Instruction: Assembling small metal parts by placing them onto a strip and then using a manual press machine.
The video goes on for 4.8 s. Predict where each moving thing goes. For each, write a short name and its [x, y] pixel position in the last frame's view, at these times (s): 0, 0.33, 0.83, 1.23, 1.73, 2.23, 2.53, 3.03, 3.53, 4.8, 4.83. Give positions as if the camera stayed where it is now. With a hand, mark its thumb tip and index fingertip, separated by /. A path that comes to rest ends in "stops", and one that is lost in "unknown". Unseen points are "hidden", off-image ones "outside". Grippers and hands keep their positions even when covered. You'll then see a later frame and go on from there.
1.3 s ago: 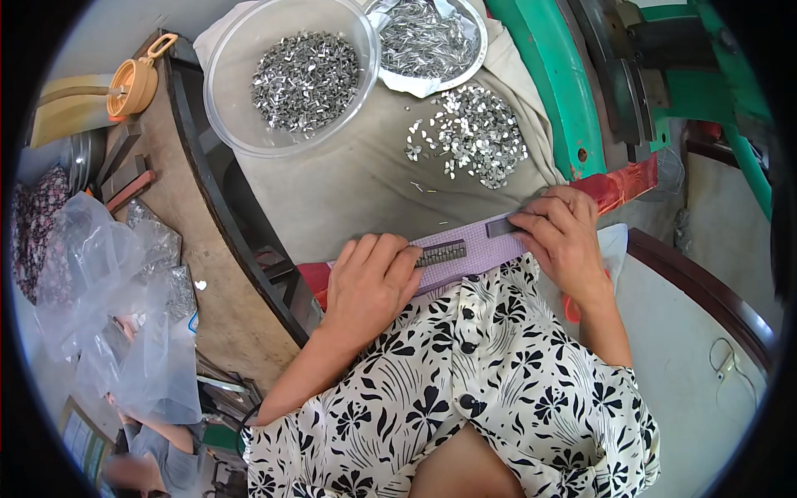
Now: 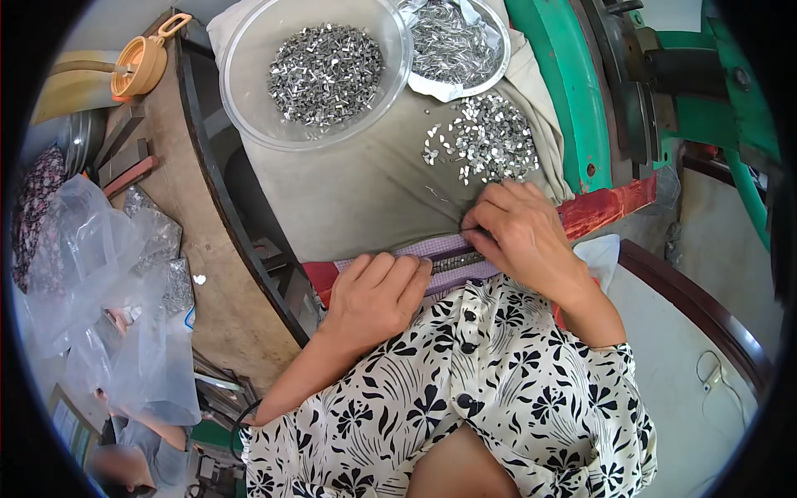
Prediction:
slotted dark metal strip: [448, 263] [442, 237] [444, 248] [447, 242] [444, 249] [447, 244] stops
pinch of thin metal wires: hidden hidden hidden hidden hidden hidden [414, 56] [469, 43] [476, 35] [482, 51] [483, 54]
left hand: [414, 286]/[419, 264] [407, 260]/[411, 237] [418, 270]/[420, 248] [420, 275]/[455, 243] [408, 272]/[409, 242] [403, 264]/[401, 237] [386, 211]/[387, 196] [469, 75]/[459, 40] [466, 39]/[460, 35] [463, 76]/[465, 59] [465, 78]/[467, 59]
right hand: [474, 234]/[478, 226] [465, 213]/[473, 205] [453, 209]/[452, 201] [482, 190]/[490, 182] [435, 64]/[434, 48] [424, 52]/[425, 40] [426, 59]/[429, 49] [464, 44]/[456, 47] [478, 28]/[460, 38] [483, 50]/[480, 59] [481, 55]/[478, 65]

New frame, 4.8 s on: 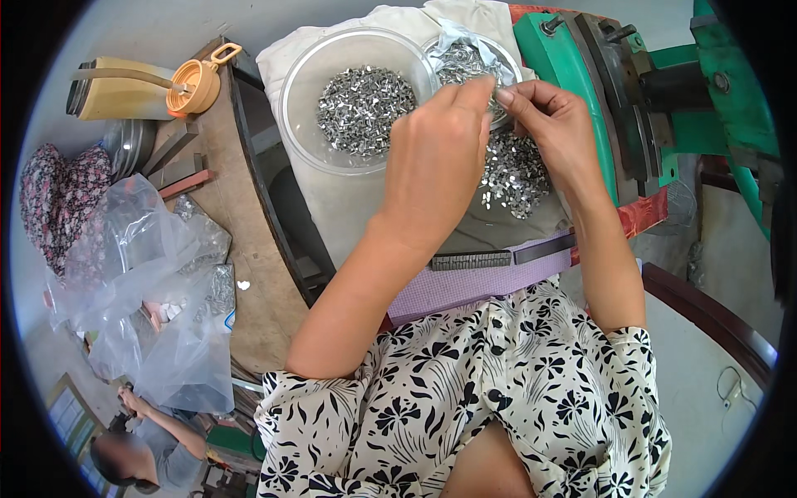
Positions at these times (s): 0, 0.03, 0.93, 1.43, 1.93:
slotted dark metal strip: [471, 260] [471, 260] [471, 260] [458, 261] [447, 257]
pinch of thin metal wires: [497, 90] [498, 92] [480, 180] [442, 230] [433, 246]
left hand: [481, 113]/[482, 98] [483, 115]/[484, 98] [461, 202]/[464, 189] [431, 279]/[430, 255] [420, 275]/[416, 254]
right hand: [497, 88]/[496, 95] [496, 93]/[495, 101] [485, 178]/[496, 178] [452, 229]/[459, 219] [441, 245]/[444, 236]

